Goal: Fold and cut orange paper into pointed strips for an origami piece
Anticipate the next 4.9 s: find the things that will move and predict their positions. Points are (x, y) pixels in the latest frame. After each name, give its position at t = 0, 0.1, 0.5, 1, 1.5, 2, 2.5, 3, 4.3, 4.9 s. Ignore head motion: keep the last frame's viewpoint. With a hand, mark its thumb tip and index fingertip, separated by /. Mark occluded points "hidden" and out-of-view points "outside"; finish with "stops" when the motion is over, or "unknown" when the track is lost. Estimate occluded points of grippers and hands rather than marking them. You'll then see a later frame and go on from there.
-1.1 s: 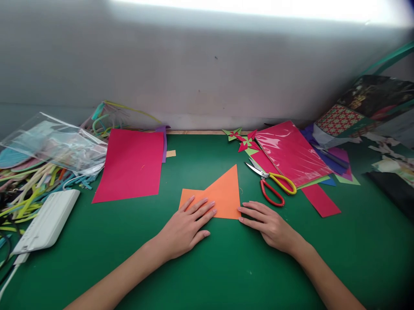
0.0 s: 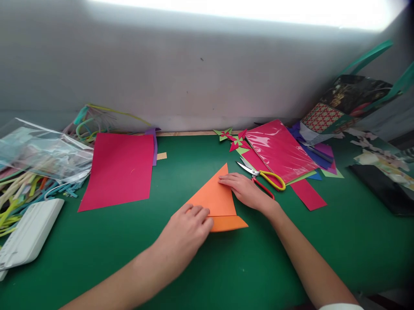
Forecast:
orange paper sheet: (215, 202) (211, 209) (214, 211) (210, 214) (207, 211) (208, 210) (203, 182) (188, 172) (208, 162) (189, 162)
scissors with red and yellow handles: (261, 177) (261, 177) (261, 177) (261, 177) (261, 177) (261, 177) (261, 177) (260, 176) (243, 163) (238, 173)
left hand: (203, 227)/(205, 228) (212, 252)/(212, 243) (202, 211)/(203, 205) (204, 207)/(207, 190) (190, 204)/(188, 193) (193, 207)/(187, 204) (193, 196)/(194, 189) (186, 193)/(181, 208) (211, 187)/(210, 193) (199, 178)/(193, 181)
right hand: (234, 184)/(217, 183) (234, 184)/(217, 182) (224, 191)/(217, 184) (219, 207)/(215, 184) (218, 207)/(215, 183) (224, 190)/(220, 178) (226, 181)/(222, 172) (261, 181)/(265, 178) (227, 170)/(228, 164) (236, 171)/(230, 182)

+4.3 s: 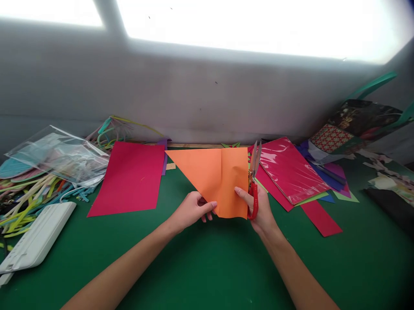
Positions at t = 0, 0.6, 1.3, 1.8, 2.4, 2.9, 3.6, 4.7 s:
orange paper sheet: (217, 177) (197, 174) (193, 139) (219, 160) (223, 168) (201, 131) (186, 116) (203, 133)
scissors with red and yellow handles: (253, 181) (248, 190) (260, 192) (273, 180) (271, 184) (255, 192) (220, 213) (223, 212)
left hand: (219, 202)/(217, 208) (206, 192)/(200, 194) (205, 173)/(201, 172) (221, 193)/(221, 183) (217, 183)/(219, 163) (203, 161)/(195, 129) (200, 158)/(182, 113) (207, 167)/(196, 127)
right hand: (237, 187)/(237, 179) (245, 188)/(238, 198) (241, 192)/(242, 195) (251, 181)/(252, 167) (248, 186)/(249, 175) (245, 192)/(243, 203) (218, 213)/(211, 220) (219, 210)/(214, 220)

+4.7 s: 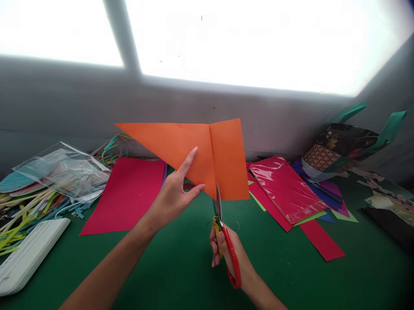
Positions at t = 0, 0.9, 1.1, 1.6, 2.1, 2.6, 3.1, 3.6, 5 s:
orange paper sheet: (202, 153) (202, 153) (202, 153) (203, 153) (202, 152) (202, 151) (203, 152) (203, 153) (215, 163)
left hand: (205, 184)/(196, 147) (205, 184)/(197, 148) (204, 184)/(197, 148) (205, 184)/(198, 148) (204, 183)/(197, 148) (204, 183)/(197, 148) (205, 180)/(195, 147) (205, 179)/(195, 147) (213, 191)/(209, 157)
right hand: (216, 228)/(211, 240) (217, 228)/(212, 240) (217, 228)/(213, 240) (217, 228)/(213, 241) (216, 231)/(214, 244) (217, 231)/(215, 244) (215, 234)/(217, 246) (213, 237)/(217, 247) (223, 226)/(210, 237)

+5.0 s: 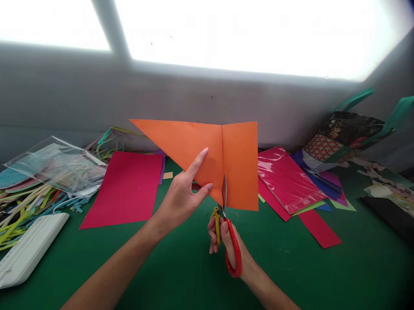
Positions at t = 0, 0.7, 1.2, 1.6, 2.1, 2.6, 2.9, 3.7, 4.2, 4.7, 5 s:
orange paper sheet: (212, 155) (218, 160) (218, 160) (218, 160) (218, 159) (217, 159) (217, 158) (217, 158) (221, 164) (223, 167) (224, 169)
scissors with red and yellow handles: (224, 220) (228, 219) (229, 220) (229, 219) (229, 219) (229, 219) (230, 218) (230, 217) (232, 218) stops
left hand: (210, 184)/(206, 149) (214, 188)/(212, 154) (215, 187)/(211, 153) (215, 187)/(211, 153) (215, 188)/(210, 153) (215, 188)/(210, 153) (215, 187)/(210, 153) (216, 187)/(210, 153) (217, 192)/(214, 158) (219, 198)/(217, 163) (220, 201)/(219, 167)
right hand: (221, 218)/(209, 229) (223, 215)/(213, 227) (225, 217)/(215, 230) (225, 218)/(215, 231) (225, 218)/(218, 234) (225, 218)/(219, 234) (224, 219)/(219, 235) (218, 221)/(220, 236) (229, 215)/(217, 231) (231, 215)/(212, 224) (232, 214)/(216, 224)

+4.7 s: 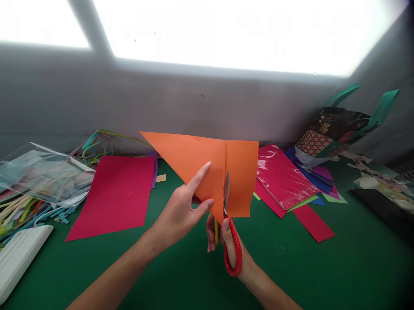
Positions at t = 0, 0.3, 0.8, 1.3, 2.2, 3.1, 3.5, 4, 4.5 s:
left hand: (212, 200)/(209, 164) (213, 203)/(211, 167) (214, 199)/(220, 179) (215, 202)/(218, 176) (216, 203)/(216, 174) stops
right hand: (225, 216)/(207, 227) (226, 215)/(211, 227) (224, 215)/(212, 231) (224, 216)/(213, 233) (224, 215)/(216, 235) (225, 217)/(217, 238) (225, 217)/(216, 237) (226, 217)/(218, 236) (224, 217)/(220, 237)

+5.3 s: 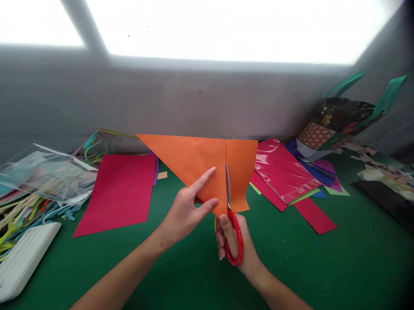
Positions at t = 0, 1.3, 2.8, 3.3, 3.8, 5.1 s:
orange paper sheet: (213, 164) (220, 175) stops
scissors with red and yellow handles: (230, 210) (234, 206) stops
left hand: (217, 198)/(213, 168) (220, 209)/(221, 179) stops
right hand: (219, 214)/(220, 234) (233, 205)/(214, 221) (230, 204)/(220, 223) stops

